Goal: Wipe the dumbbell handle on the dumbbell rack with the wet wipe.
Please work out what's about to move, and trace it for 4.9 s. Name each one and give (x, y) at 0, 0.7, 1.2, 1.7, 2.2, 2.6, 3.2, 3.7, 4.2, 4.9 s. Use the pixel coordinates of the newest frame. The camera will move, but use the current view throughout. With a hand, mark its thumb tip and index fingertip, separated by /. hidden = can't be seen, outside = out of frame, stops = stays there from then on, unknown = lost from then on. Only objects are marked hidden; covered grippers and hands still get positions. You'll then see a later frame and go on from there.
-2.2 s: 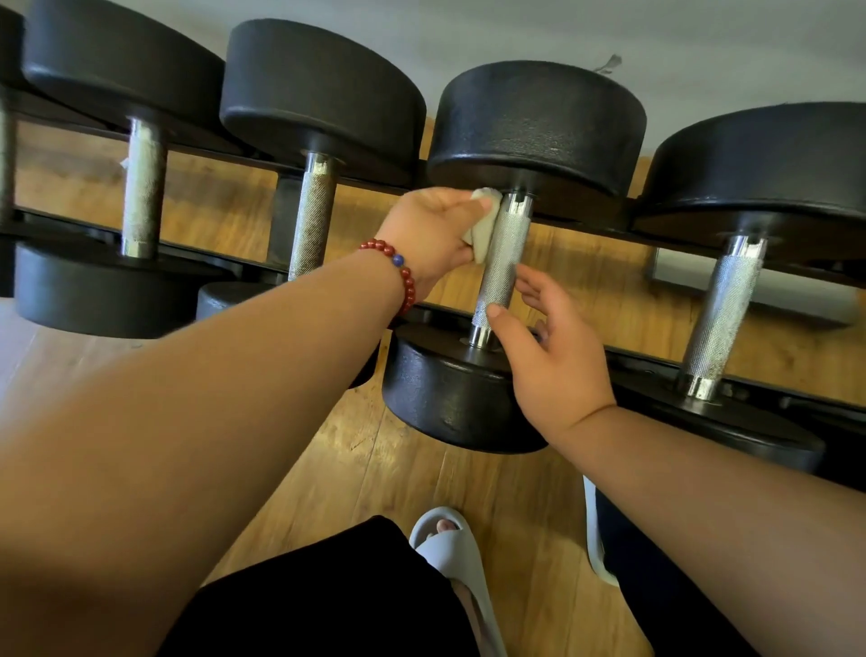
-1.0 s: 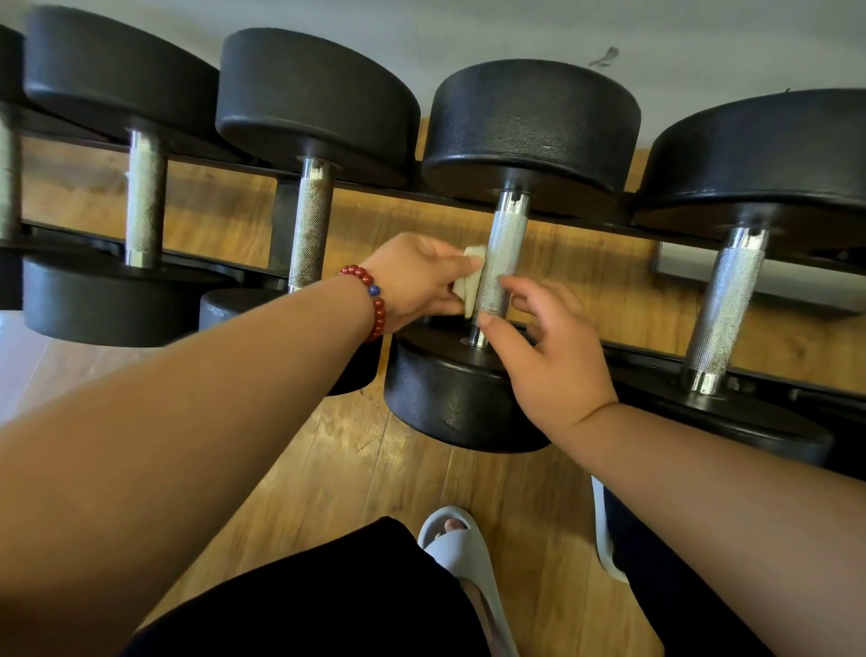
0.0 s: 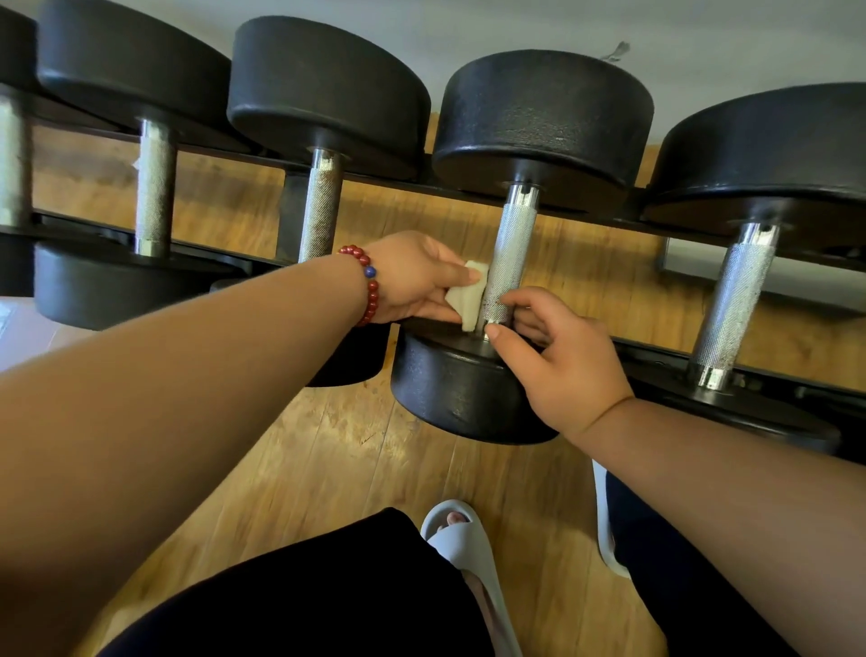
white wet wipe: (468, 295) (525, 273) (538, 238) (538, 236) (532, 260) (482, 279) (481, 272) (521, 279) (523, 291) (527, 287)
left hand: (474, 280)/(477, 284) (508, 240)/(520, 257) (523, 212)/(530, 231) (528, 198)/(528, 212) (519, 212)/(527, 240) (500, 238)/(513, 255) (459, 244)/(480, 250) (434, 288)/(454, 274) (428, 286)/(453, 279) (427, 290)/(454, 281)
right hand: (491, 330)/(489, 307) (501, 326)/(510, 308) (502, 323)/(507, 299) (502, 324)/(504, 295) (504, 322)/(503, 292) (503, 323)/(506, 306) (493, 263)/(494, 257) (521, 242)/(508, 247) (521, 274)/(512, 263) (524, 288)/(515, 269)

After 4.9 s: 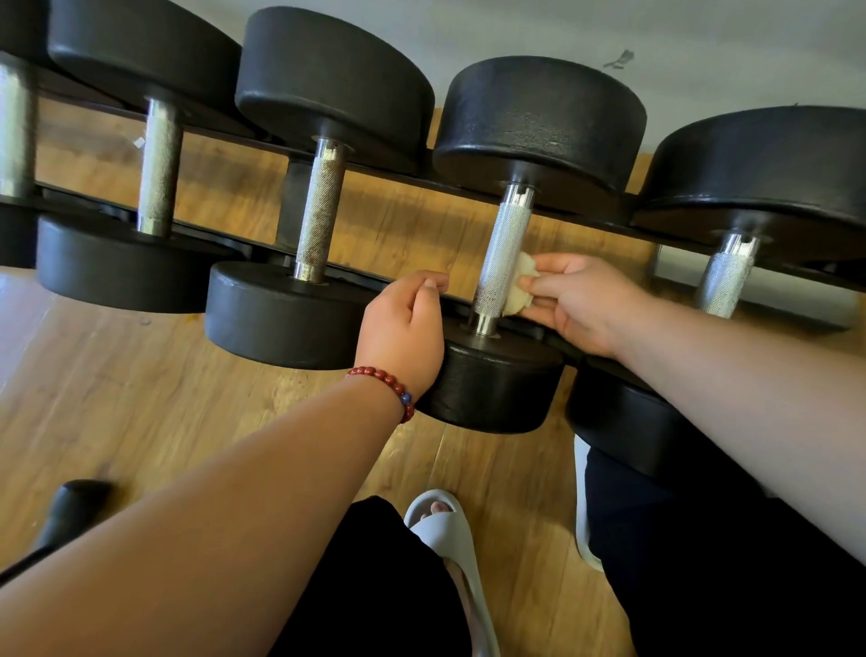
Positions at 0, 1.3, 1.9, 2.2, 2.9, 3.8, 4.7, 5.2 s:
white wet wipe: (518, 284) (517, 309) (515, 310) (516, 311) (520, 295) (524, 287) (427, 285) (306, 288)
left hand: (422, 282)/(448, 275) (461, 304)/(464, 280) (452, 302)/(461, 287) (451, 301)/(461, 288) (446, 300)/(457, 287) (443, 298)/(456, 285) (344, 291)/(334, 256) (242, 285)/(229, 250)
right hand: (515, 285)/(508, 267) (518, 304)/(503, 284) (518, 308)/(502, 290) (517, 311)/(502, 294) (523, 295)/(507, 277) (522, 295)/(512, 275) (476, 323)/(427, 275) (343, 304)/(283, 254)

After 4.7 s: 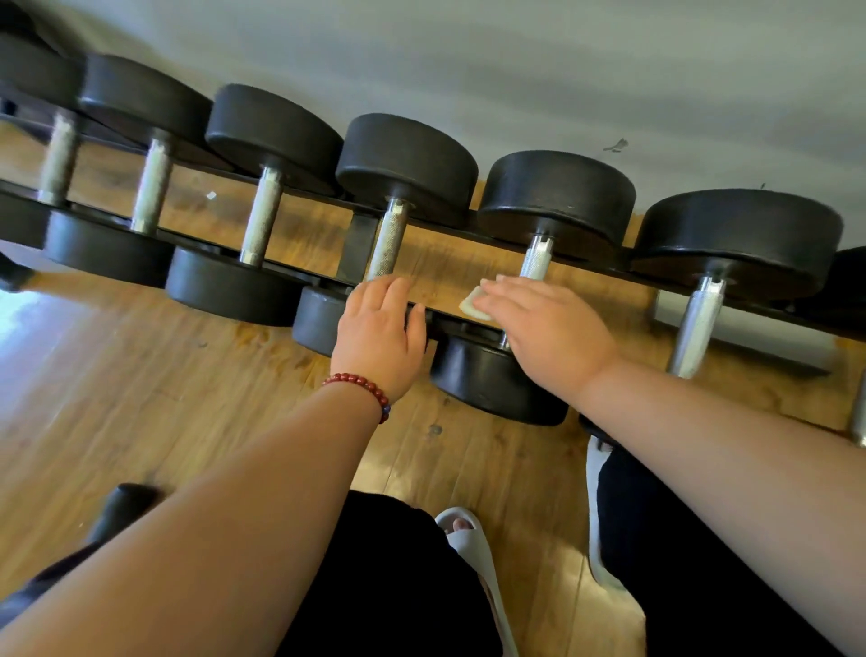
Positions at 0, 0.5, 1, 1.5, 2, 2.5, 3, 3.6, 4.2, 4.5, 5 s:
white wet wipe: (475, 303) (388, 301) (370, 234) (373, 237) (374, 256) (371, 240) (376, 220) (371, 227) (385, 220) (384, 230) (376, 242)
left hand: (416, 304)/(407, 280) (340, 298)/(328, 274) (335, 277)/(320, 256) (333, 276)/(315, 253) (333, 277)/(316, 255) (337, 276)/(321, 253) (352, 261)/(343, 240) (351, 262)/(345, 240) (343, 261)/(347, 245) (348, 265)/(352, 245) (345, 277)/(348, 247)
right hand: (511, 333)/(476, 296) (414, 313)/(374, 276) (406, 265)/(378, 235) (416, 258)/(380, 234) (419, 291)/(376, 264) (412, 259)/(375, 232) (402, 247)/(376, 219) (394, 249)/(369, 234) (418, 260)/(387, 219) (422, 267)/(384, 229) (404, 279)/(367, 251)

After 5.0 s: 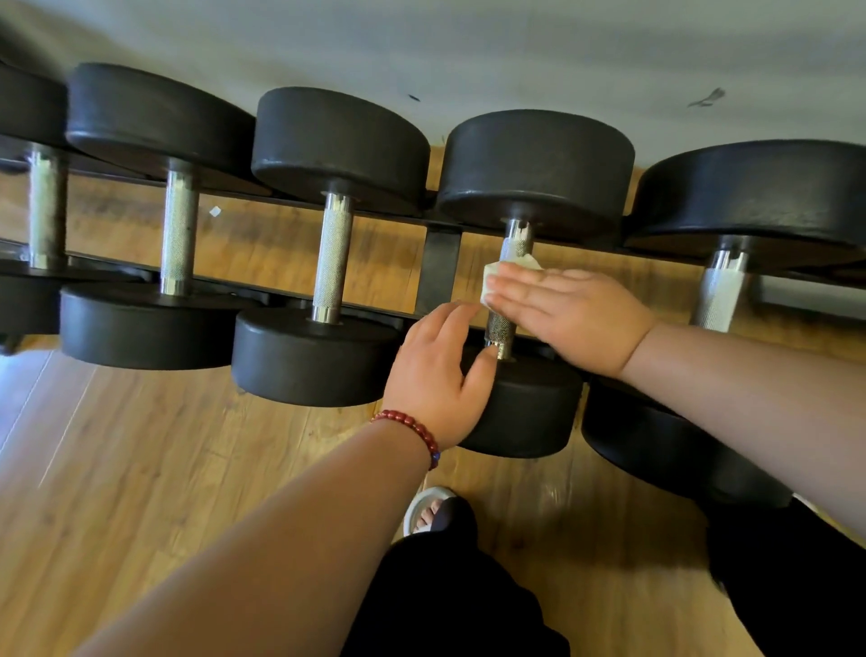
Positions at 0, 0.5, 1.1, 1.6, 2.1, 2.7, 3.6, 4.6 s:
white wet wipe: (502, 279) (505, 253) (497, 307) (498, 291) (500, 319) (507, 313) (533, 312) (529, 322)
left hand: (489, 340)/(477, 294) (476, 337)/(472, 298) (468, 336)/(467, 298) stops
right hand: (543, 322)/(495, 293) (557, 291)/(504, 256) (545, 325)/(491, 310) (536, 326)/(489, 317) (545, 331)/(496, 327) (544, 331)/(501, 308) (528, 304)/(521, 295) (526, 314)/(525, 301)

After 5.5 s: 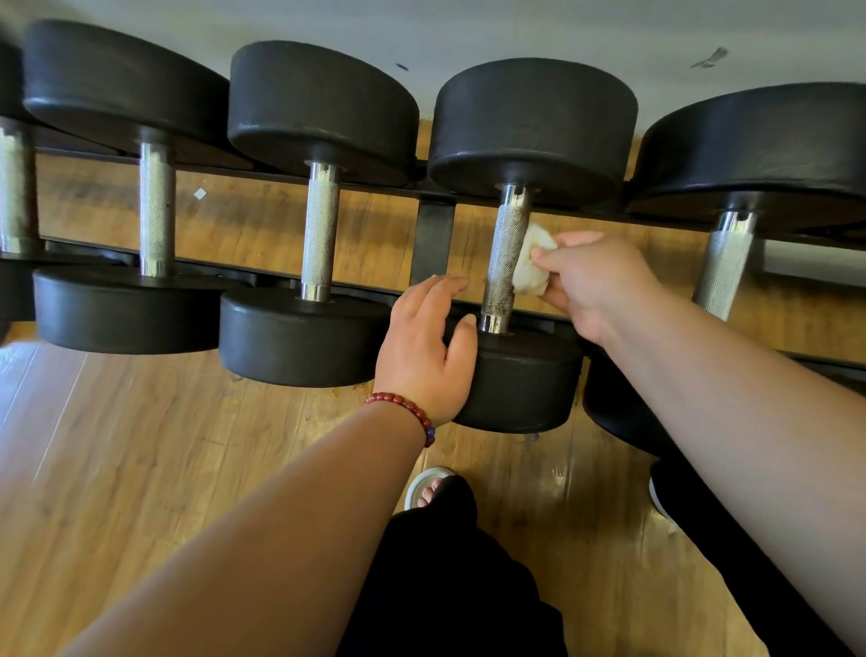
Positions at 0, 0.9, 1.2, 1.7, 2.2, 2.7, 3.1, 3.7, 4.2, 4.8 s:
white wet wipe: (533, 260) (541, 229) (538, 242) (541, 294) (492, 293) (472, 292) (475, 286) (472, 289) (478, 254) (473, 267)
left hand: (464, 311)/(464, 272) (464, 311)/(463, 269) (464, 311)/(464, 271) (471, 308)/(464, 268) (485, 269)/(480, 261) (482, 286)/(486, 279) (481, 282)/(487, 279) (478, 280)/(483, 278) (479, 252)/(487, 248) (476, 266)/(480, 261)
right hand: (527, 255)/(532, 241) (538, 217)/(539, 208) (533, 231)/(536, 217) (544, 280)/(539, 261) (507, 266)/(506, 253) (507, 306)/(505, 287) (517, 306)/(518, 288) (511, 313)/(507, 295) (502, 325)/(501, 302) (504, 324)/(504, 298)

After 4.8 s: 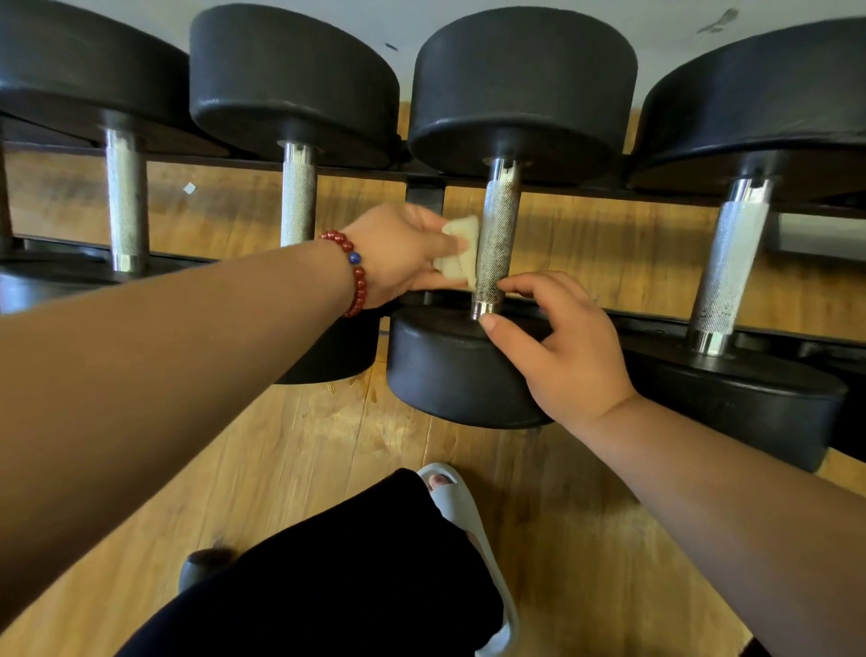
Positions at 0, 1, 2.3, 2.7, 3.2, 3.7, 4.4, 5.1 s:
white wet wipe: (460, 251) (458, 285) (466, 248) (468, 231) (476, 227) (528, 208) (526, 212) (528, 230)
left hand: (463, 250)/(468, 245) (463, 280)/(471, 280) (475, 245)/(483, 252) (476, 229)/(488, 233) (484, 205)/(494, 210) (514, 174)/(527, 194) (491, 174)/(515, 192) (513, 202)/(527, 216)
right hand: (491, 311)/(494, 284) (479, 319)/(487, 283) (483, 304)/(504, 244) stops

